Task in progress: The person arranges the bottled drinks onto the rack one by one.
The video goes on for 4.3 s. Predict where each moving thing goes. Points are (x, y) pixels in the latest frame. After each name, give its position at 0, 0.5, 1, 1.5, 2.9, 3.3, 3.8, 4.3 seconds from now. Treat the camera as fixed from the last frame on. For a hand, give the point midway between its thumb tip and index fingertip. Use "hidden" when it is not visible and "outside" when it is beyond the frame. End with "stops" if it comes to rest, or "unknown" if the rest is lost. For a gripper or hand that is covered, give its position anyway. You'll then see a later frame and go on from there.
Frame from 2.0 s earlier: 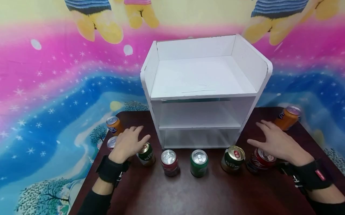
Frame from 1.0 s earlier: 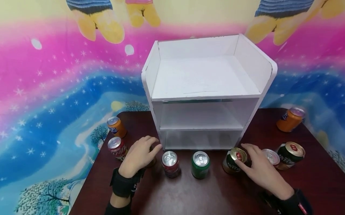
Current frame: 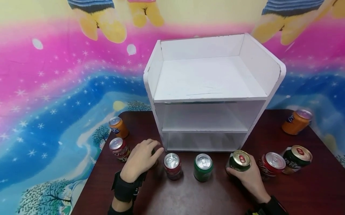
green and gold kvass can: (239, 163) (239, 160) (241, 155) (244, 142) (224, 87) (215, 78) (213, 74) (208, 73)
right hand: (236, 161) (237, 158) (238, 152) (240, 141) (216, 80) (208, 70) (206, 66) (201, 74)

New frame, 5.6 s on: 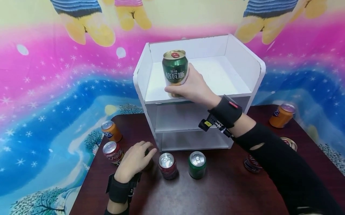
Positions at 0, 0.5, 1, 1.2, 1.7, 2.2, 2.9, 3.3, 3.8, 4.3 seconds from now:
green and gold kvass can: (176, 73) (170, 73) (171, 73) (169, 73) (164, 73) (162, 73) (156, 73) (156, 74) (155, 74) (153, 73)
right hand: (173, 78) (168, 78) (171, 79) (169, 80) (165, 80) (163, 80) (157, 80) (159, 82) (157, 82) (154, 83)

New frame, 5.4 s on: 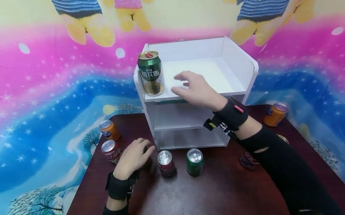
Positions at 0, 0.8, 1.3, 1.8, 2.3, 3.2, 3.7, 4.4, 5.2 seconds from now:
green and gold kvass can: (146, 160) (146, 160) (146, 160) (141, 152) (140, 152) (140, 150) (145, 138) (168, 124) (191, 88)
left hand: (154, 146) (148, 144) (143, 147) (141, 148) (145, 150) (145, 149) (151, 139) (177, 123) (198, 85)
right hand: (175, 83) (211, 119) (217, 142) (215, 151) (215, 149) stops

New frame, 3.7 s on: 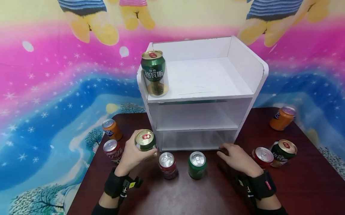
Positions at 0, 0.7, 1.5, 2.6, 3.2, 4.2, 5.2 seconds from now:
green and gold kvass can: (147, 143) (172, 130) (197, 93) (198, 74) (198, 73) (198, 70) (198, 69)
left hand: (153, 141) (180, 126) (204, 87) (205, 63) (202, 73) (202, 70) (202, 70)

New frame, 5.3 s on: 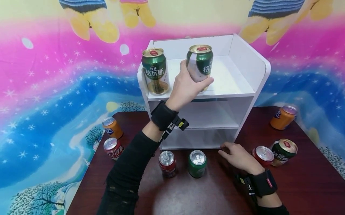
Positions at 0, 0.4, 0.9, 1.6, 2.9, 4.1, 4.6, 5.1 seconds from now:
left hand: (203, 68) (202, 69) (202, 68) (200, 69) (201, 69) (199, 69) (197, 69) (192, 75)

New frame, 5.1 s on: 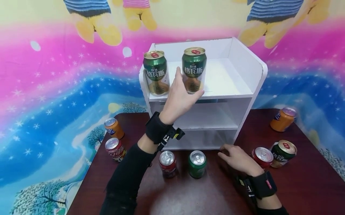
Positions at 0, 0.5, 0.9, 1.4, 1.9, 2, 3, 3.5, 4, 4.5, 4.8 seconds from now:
red drink can: (168, 164) (168, 164) (168, 164) (170, 163) (168, 162) (167, 161) (168, 156) (171, 144) (191, 127) (217, 107) (226, 95)
left hand: (191, 77) (193, 121) (181, 152) (178, 162) (174, 157) (173, 157) (174, 154) (178, 140) (201, 122) (229, 99) (239, 84)

